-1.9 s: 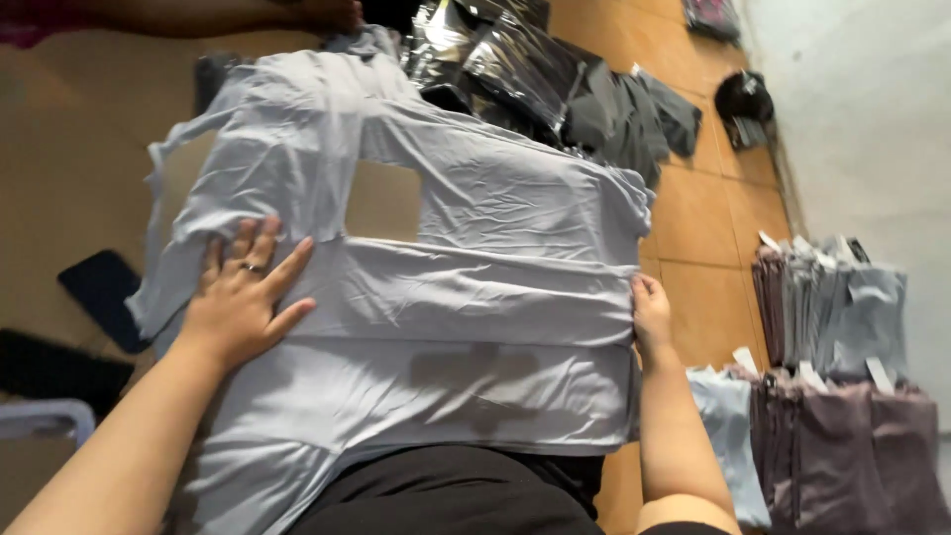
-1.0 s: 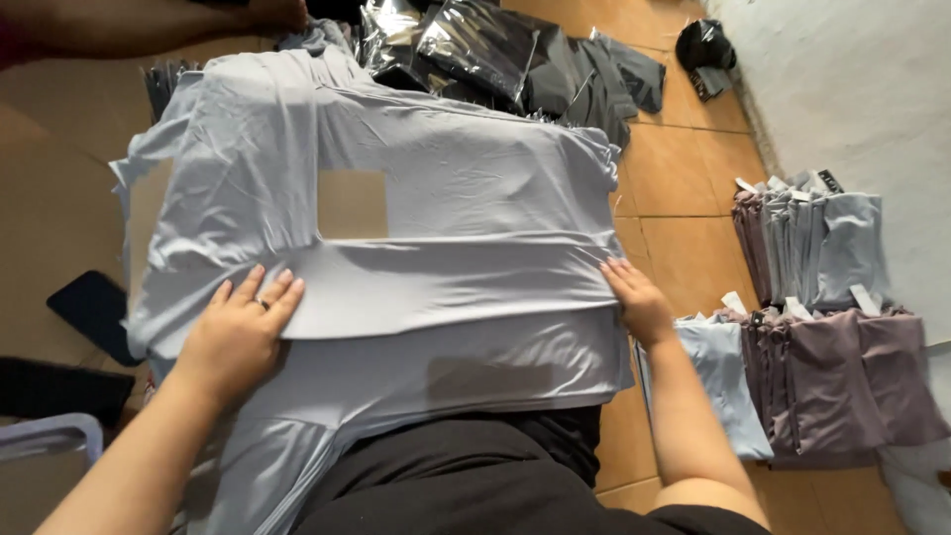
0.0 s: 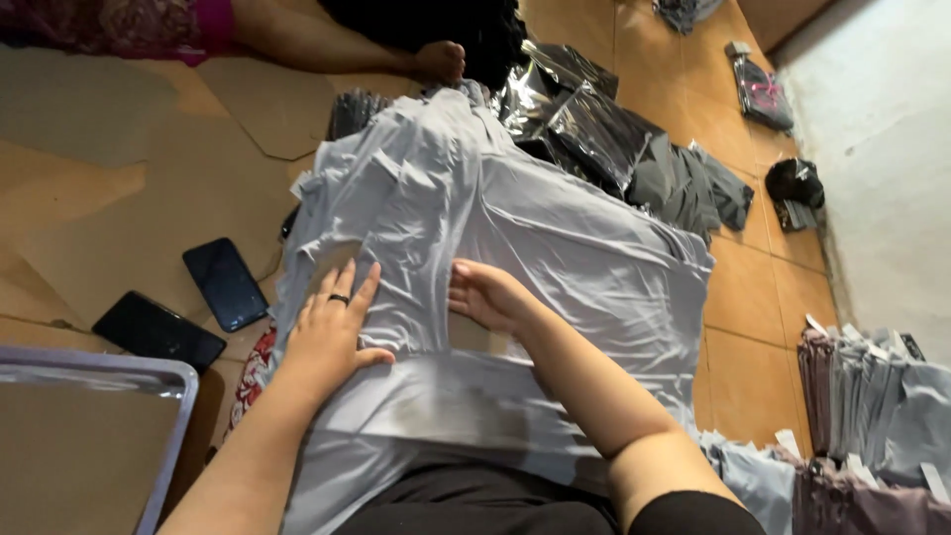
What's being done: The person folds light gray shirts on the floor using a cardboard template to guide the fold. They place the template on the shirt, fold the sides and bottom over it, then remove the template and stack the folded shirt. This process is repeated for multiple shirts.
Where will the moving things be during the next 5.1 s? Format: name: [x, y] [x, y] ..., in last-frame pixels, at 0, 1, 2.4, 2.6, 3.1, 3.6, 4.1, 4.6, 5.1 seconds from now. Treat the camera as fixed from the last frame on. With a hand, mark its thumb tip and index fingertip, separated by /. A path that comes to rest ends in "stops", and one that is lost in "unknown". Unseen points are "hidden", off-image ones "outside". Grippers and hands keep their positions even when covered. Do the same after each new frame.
light gray shirt: [468, 349] [471, 337] [487, 291] [494, 295] [505, 292] [508, 295] [506, 296] [493, 294] [480, 298]
left hand: [390, 360]/[378, 267] [337, 304]/[353, 291] [459, 307]/[450, 270] [466, 317]/[481, 279] [469, 331]/[480, 278] [468, 333]/[481, 278] [467, 336]/[478, 277] [456, 279]/[460, 229] [399, 150]/[367, 154]
right hand: [461, 271]/[442, 266] [720, 119]/[699, 107] [500, 285]/[495, 272] [498, 282]/[491, 269] [622, 347]/[638, 317] [668, 338]/[668, 349] [665, 342]/[677, 335] [519, 291]/[515, 278] [495, 282]/[498, 280]

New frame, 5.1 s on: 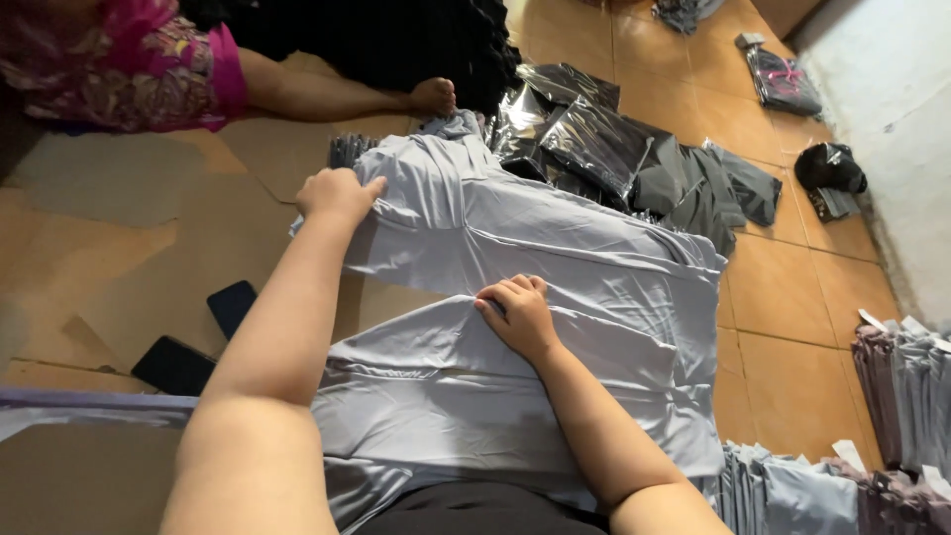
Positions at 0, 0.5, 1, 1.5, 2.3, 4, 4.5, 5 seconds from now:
light gray shirt: [468, 320] [470, 316] [464, 323] [470, 341] [469, 345] [448, 375] [486, 375] [507, 367]
left hand: [382, 184]/[355, 192] [369, 160]/[359, 172] [374, 225]/[371, 233] [339, 375]/[320, 394] [318, 380]/[279, 402] [322, 392]/[336, 387] [350, 346]/[335, 361] [481, 423]/[503, 371]
right hand: [476, 303]/[479, 300] [478, 300]/[482, 299] [469, 299]/[489, 268] [546, 323]/[531, 307] [710, 384]/[748, 362] outside/[923, 482] [684, 402]/[690, 394] [687, 377]/[682, 382]

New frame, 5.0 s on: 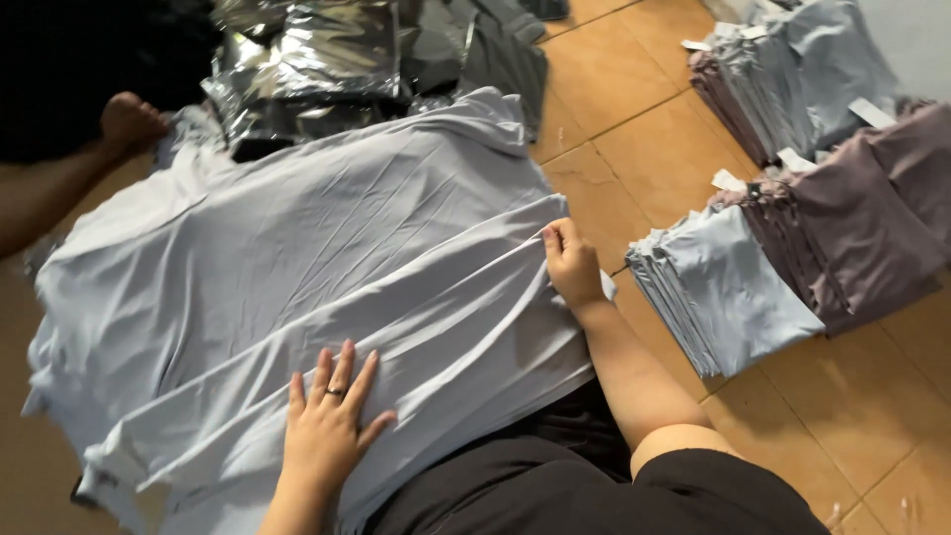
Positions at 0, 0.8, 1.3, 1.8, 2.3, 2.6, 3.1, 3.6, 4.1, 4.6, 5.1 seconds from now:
light gray shirt: [379, 349] [361, 348] [365, 344] [354, 348] [356, 346] [355, 351] [342, 361] [343, 355] [315, 387] [285, 448] [283, 446]
left hand: [391, 412]/[373, 359] [402, 422]/[368, 350] [403, 420]/[368, 347] [403, 423]/[368, 350] [407, 424]/[372, 351] [406, 423]/[372, 352] [408, 425]/[374, 354] [411, 392]/[394, 332] [468, 313]/[473, 308] [206, 488]/[207, 458] [174, 491]/[169, 470]
right hand: [546, 232]/[547, 239] [558, 231]/[572, 234] [470, 306]/[473, 252] [545, 224]/[535, 200] [565, 234]/[567, 210] [576, 235]/[571, 222] [501, 291]/[510, 234] [536, 284]/[528, 263] [465, 394]/[450, 379] [432, 401]/[401, 389] [371, 376]/[363, 355]

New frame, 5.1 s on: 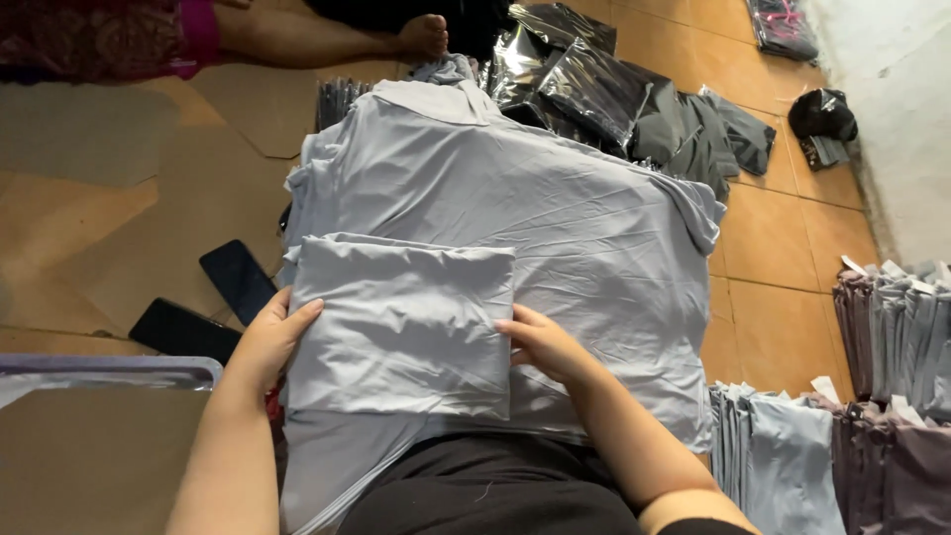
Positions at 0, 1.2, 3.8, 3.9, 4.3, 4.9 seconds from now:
light gray shirt: [401, 327] [538, 289] [805, 469] [802, 472] [787, 437] [787, 437]
left hand: [320, 301]/[317, 284] [492, 287]/[483, 234] unknown
right hand: [498, 323]/[490, 305] [569, 272]/[596, 239] [777, 450]/[804, 459] [772, 451]/[786, 457] [638, 275]/[648, 247] [610, 191]/[642, 166]

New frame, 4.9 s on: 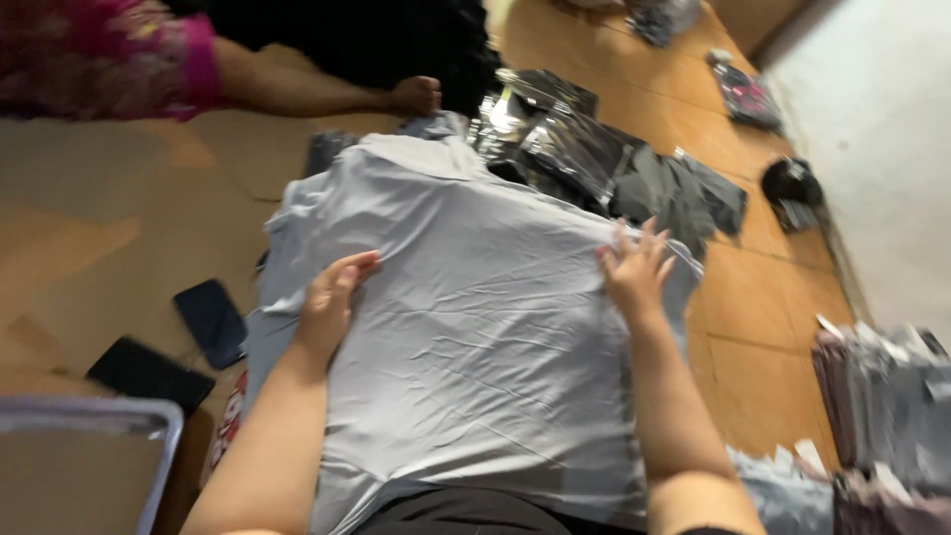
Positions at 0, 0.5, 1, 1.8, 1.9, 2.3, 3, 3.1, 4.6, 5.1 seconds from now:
brown cardboard template: [67, 483] [67, 483] [67, 483] [67, 483] [67, 483] [9, 527] outside outside [390, 283] [385, 283]
left hand: [352, 267]/[372, 254] [351, 281]/[340, 241] [310, 187]/[301, 196] [180, 329]/[145, 291] outside outside unknown
right hand: [599, 250]/[628, 229] [604, 317]/[622, 286] [642, 371]/[657, 349] [642, 370]/[662, 348] [624, 360]/[650, 329] [562, 356]/[575, 322] [564, 361]/[578, 325] [553, 361]/[567, 323] [412, 365]/[391, 348] [377, 451]/[372, 403]

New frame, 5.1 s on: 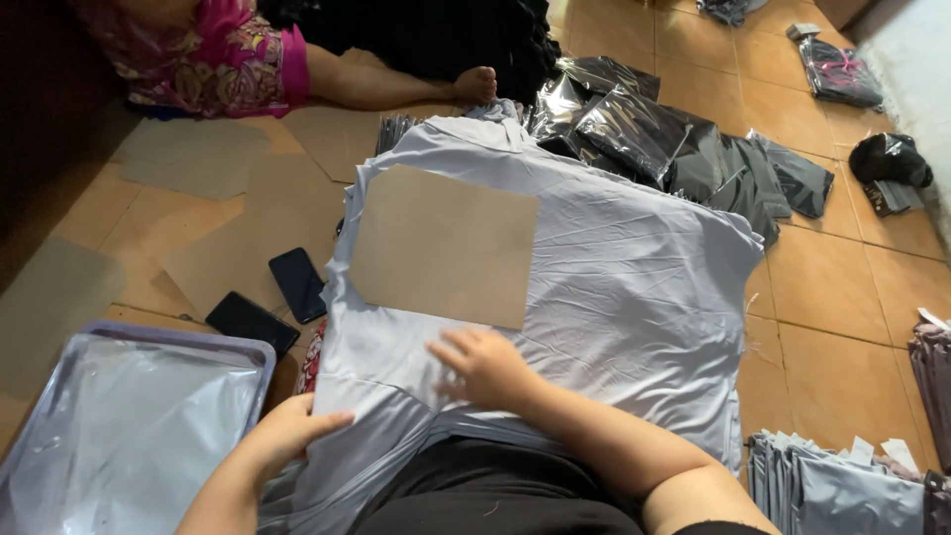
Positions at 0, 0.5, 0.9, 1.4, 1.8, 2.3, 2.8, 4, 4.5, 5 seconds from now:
light gray shirt: [538, 297] [531, 302] [530, 306] [527, 300] [546, 279] [529, 275] [522, 274] [517, 344] [507, 328] [488, 312]
brown cardboard template: [444, 247] [444, 247] [444, 247] [444, 247] [444, 247] [444, 247] [501, 212] [492, 288] stops
left hand: [352, 410]/[349, 407] [344, 478]/[325, 480] [298, 497]/[294, 508] unknown
right hand: [432, 384]/[429, 343] [431, 431]/[421, 365] [444, 390]/[421, 363] [686, 420]/[674, 394] [752, 363]/[747, 343] [751, 322]/[749, 318] [709, 381]/[702, 345] [681, 367]/[673, 335] [453, 244]/[445, 248] [633, 26]/[637, 12]

